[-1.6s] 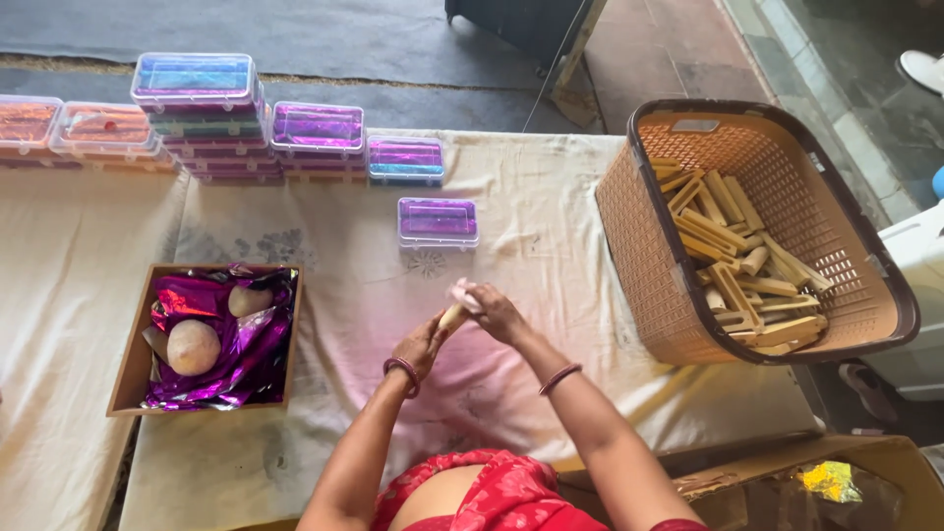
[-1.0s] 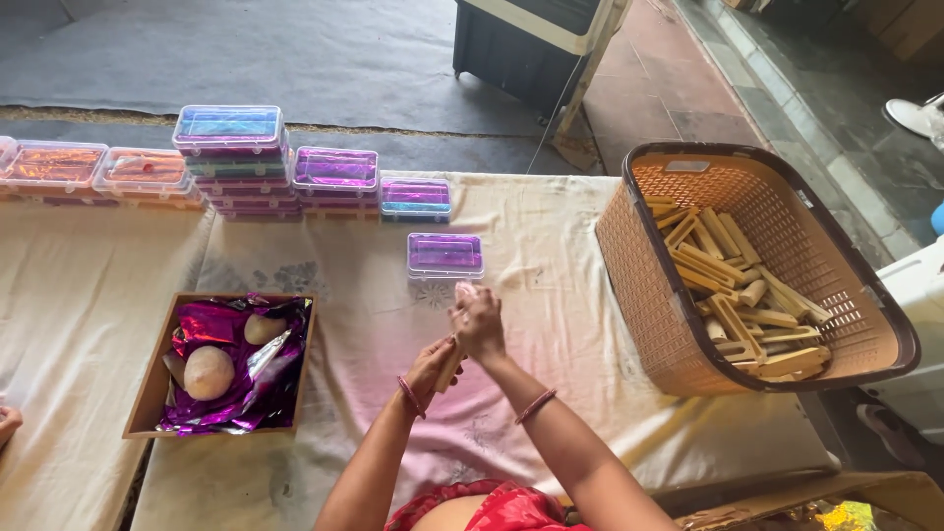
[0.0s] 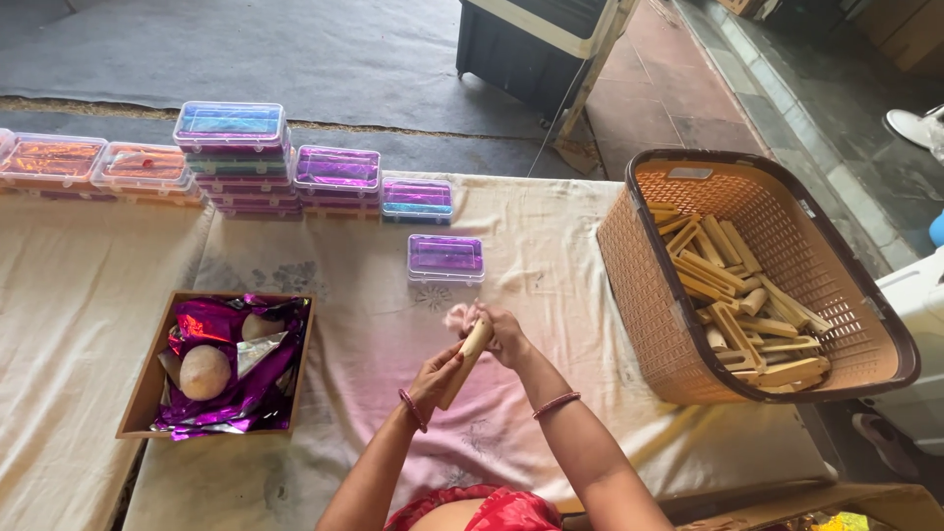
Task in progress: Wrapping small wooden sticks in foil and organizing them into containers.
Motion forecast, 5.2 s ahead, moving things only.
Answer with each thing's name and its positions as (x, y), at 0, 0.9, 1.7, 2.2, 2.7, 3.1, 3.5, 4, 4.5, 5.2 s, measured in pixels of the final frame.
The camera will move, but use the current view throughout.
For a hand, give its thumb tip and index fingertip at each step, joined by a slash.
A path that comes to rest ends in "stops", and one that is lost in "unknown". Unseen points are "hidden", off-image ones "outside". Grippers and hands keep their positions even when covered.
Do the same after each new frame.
grooved wooden stick: (465, 361) (429, 326) (454, 358) (452, 360) (437, 370) (450, 359) (438, 369) (454, 359) (441, 369) (454, 363)
pale pink wiping cloth: (463, 317) (442, 339) (424, 361) (488, 340) (434, 361) (420, 353) (450, 347) (423, 365) (458, 348) (474, 347)
left hand: (462, 355)/(469, 342) (430, 337)/(422, 319) (415, 381)/(414, 356) (422, 379)/(418, 353) (420, 385)/(408, 348) (422, 386)/(412, 344) (430, 384)/(414, 342) (414, 382)/(416, 343) (423, 382)/(420, 343) (434, 378)/(434, 359)
right hand: (479, 298)/(468, 318) (439, 348)/(451, 330) (433, 370)/(423, 351) (474, 336)/(482, 321) (445, 366)/(427, 347) (423, 360)/(415, 348) (444, 363)/(442, 338) (424, 375)/(417, 354) (460, 359)/(456, 335) (479, 356)/(465, 334)

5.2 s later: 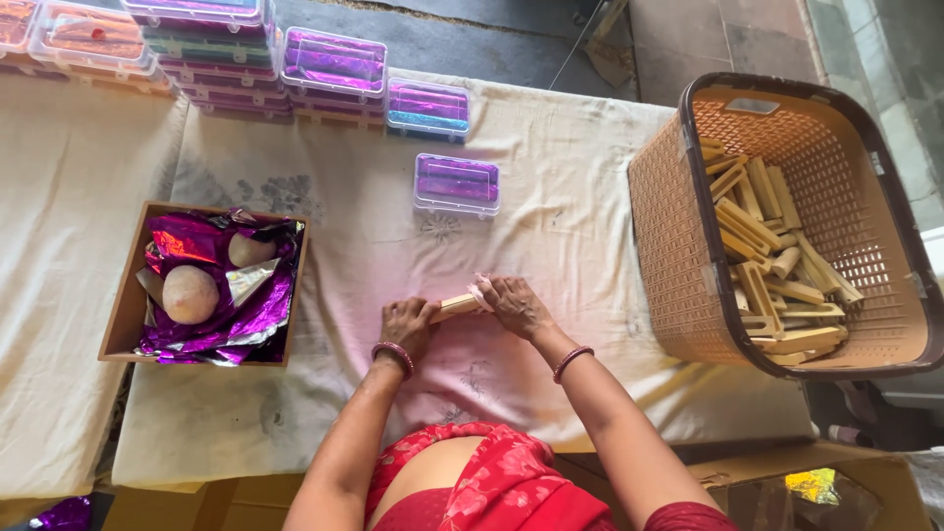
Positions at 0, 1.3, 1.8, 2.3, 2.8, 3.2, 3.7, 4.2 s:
grooved wooden stick: (459, 305) (438, 302) (415, 312) stops
pale pink wiping cloth: (482, 294) (526, 265) (518, 274) stops
purple and silver foil sheet: hidden hidden hidden (247, 242) (249, 241) (239, 237) (267, 218) (315, 211)
left hand: (438, 322)/(440, 303) (424, 312)/(422, 276) (243, 296)/(194, 287) (300, 294)/(254, 262) (305, 292)/(267, 263) (308, 290)/(267, 263) (308, 293)/(268, 265) (290, 249)/(282, 245)
right hand: (488, 304)/(475, 280) (487, 285)/(505, 250) (386, 282)/(381, 261) (278, 261)/(256, 225) (264, 234)/(255, 228) (265, 219)/(258, 217) (305, 204)/(298, 193) (359, 200)/(355, 187)

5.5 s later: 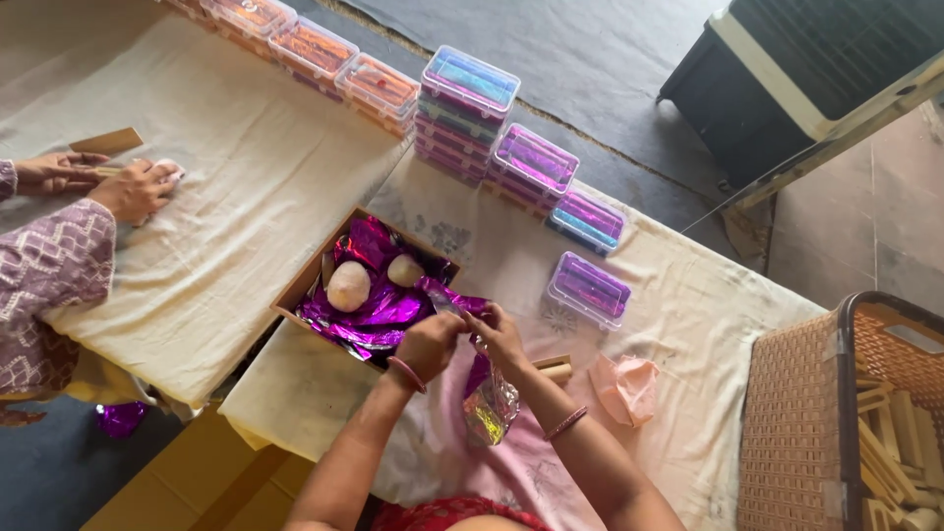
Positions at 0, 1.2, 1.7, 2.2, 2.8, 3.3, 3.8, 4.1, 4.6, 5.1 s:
grooved wooden stick: (546, 372) (546, 372) (546, 372) (546, 376) (546, 381) (628, 380) (561, 397) (535, 391) (540, 387) (558, 369)
purple and silver foil sheet: (484, 376) (465, 407) (500, 397) (512, 401) (492, 381) (514, 392) (535, 378) (521, 380) stops
small crumpled purple foil scrap: (440, 298) (425, 326) (435, 350) stops
left hand: (453, 328)/(459, 319) (421, 323)/(414, 323) (512, 377)/(491, 322) (521, 354)/(512, 323) (478, 354)/(479, 344) (533, 386)/(511, 332) (525, 396)/(527, 342) (510, 418)/(505, 348) (504, 406)/(518, 346) (511, 405)/(518, 352)
right hand: (470, 315)/(472, 311) (423, 366)/(417, 347) (515, 352)/(522, 326) (546, 355)/(550, 340) (544, 386)/(540, 364) (612, 385)/(621, 381) (550, 400)/(556, 393) (538, 412)/(547, 388) (555, 397)/(555, 379) (556, 383)/(565, 361)

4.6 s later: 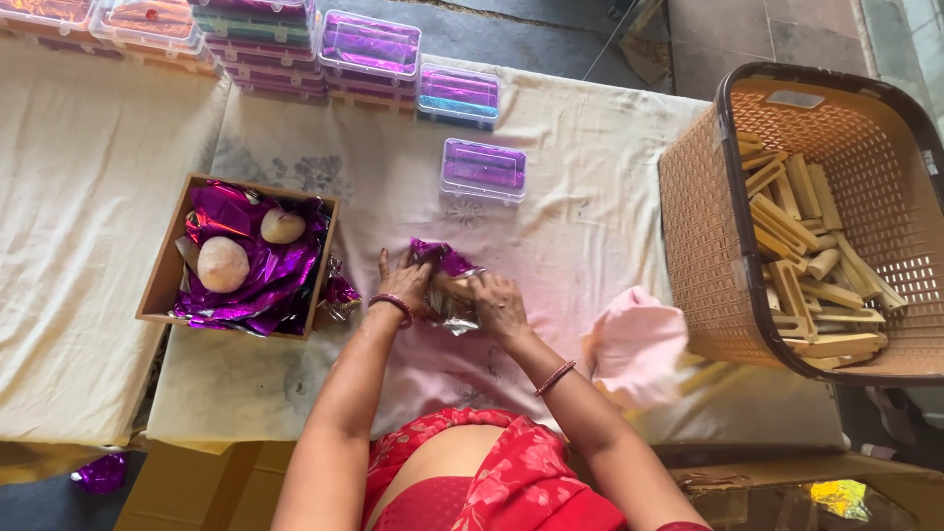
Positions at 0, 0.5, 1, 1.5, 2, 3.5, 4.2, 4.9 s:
grooved wooden stick: (457, 291) (460, 267) (440, 306) (450, 299) (453, 288) stops
purple and silver foil sheet: (447, 280) (445, 285) (440, 275) (441, 265) (447, 256) stops
left hand: (434, 321)/(430, 260) (441, 317)/(431, 266) (416, 310)/(419, 276) (446, 318)/(440, 293) (442, 302)/(441, 278) (432, 294)/(427, 282) (433, 286)/(419, 274) (439, 297)/(430, 282)
right hand: (479, 294)/(474, 278) (469, 282)/(469, 258) (462, 314)/(449, 295) (467, 310)/(456, 287) (466, 308)/(462, 281) (490, 282)/(494, 280) (490, 276)/(498, 275) (481, 290)/(493, 280)

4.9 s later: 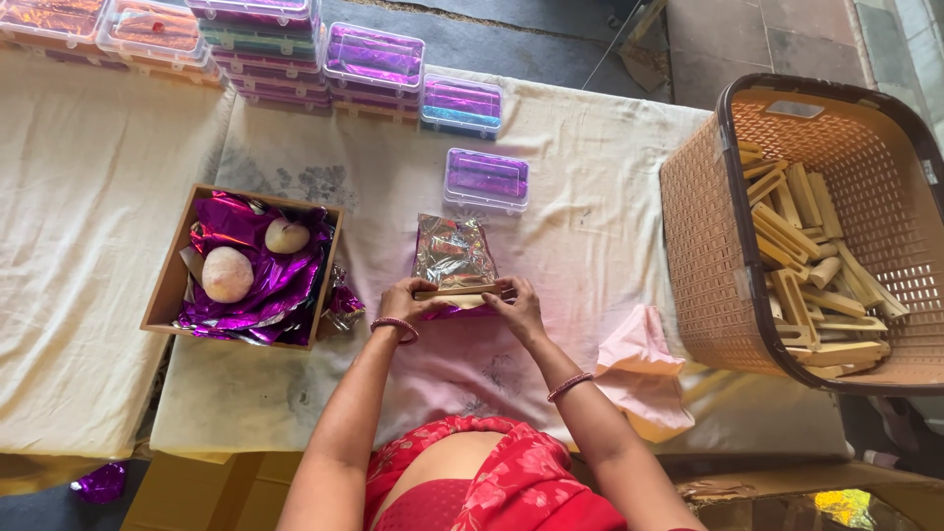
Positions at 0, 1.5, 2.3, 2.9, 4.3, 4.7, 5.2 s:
purple and silver foil sheet: (454, 263) (456, 261) (459, 261) (460, 259) (453, 268) (447, 275) (453, 285)
left hand: (443, 301)/(434, 287) (433, 317)/(441, 295) (443, 315)/(444, 305) (441, 300)/(441, 297) (435, 292)/(436, 285) (434, 285)/(422, 278) (445, 301)/(440, 296)
right hand: (484, 295)/(496, 285) (489, 317)/(484, 317) (497, 316)/(501, 309) (495, 303)/(500, 298) (469, 293)/(458, 288) (469, 297)/(457, 287) (460, 306)/(457, 293)

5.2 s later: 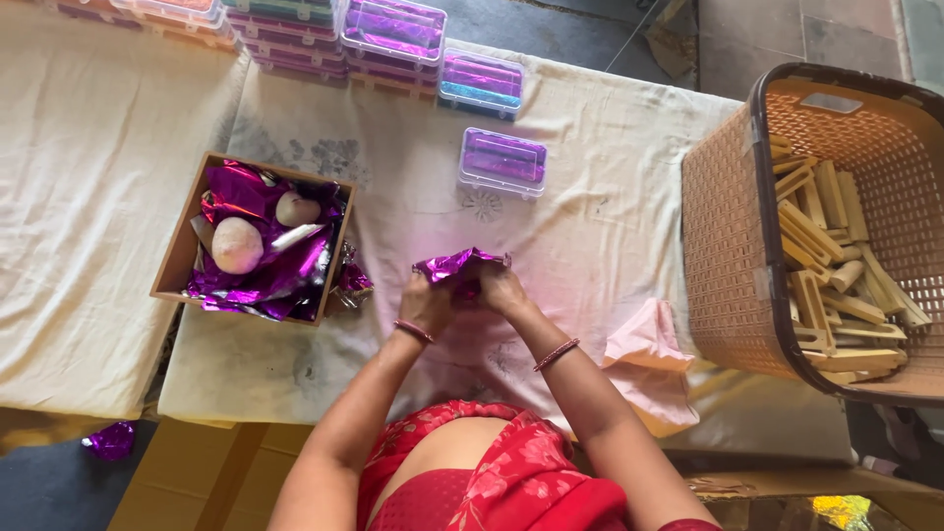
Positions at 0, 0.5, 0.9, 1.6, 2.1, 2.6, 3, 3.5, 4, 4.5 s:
left hand: (453, 289)/(449, 283) (448, 292)/(449, 287) (458, 304)/(457, 280) (457, 302)/(459, 280) (454, 301)/(450, 274) (425, 279)/(422, 274) (445, 287)/(436, 281) (445, 296)/(450, 277) (447, 300)/(453, 270) (443, 305)/(441, 266)
right hand: (468, 294)/(465, 281) (474, 295)/(467, 276) (485, 263)/(493, 259) (483, 270)/(484, 264) (460, 293)/(457, 276) (468, 286)/(454, 275) (469, 285)/(456, 277) (470, 289)/(466, 277) (472, 294)/(463, 275) (474, 285)/(461, 272)

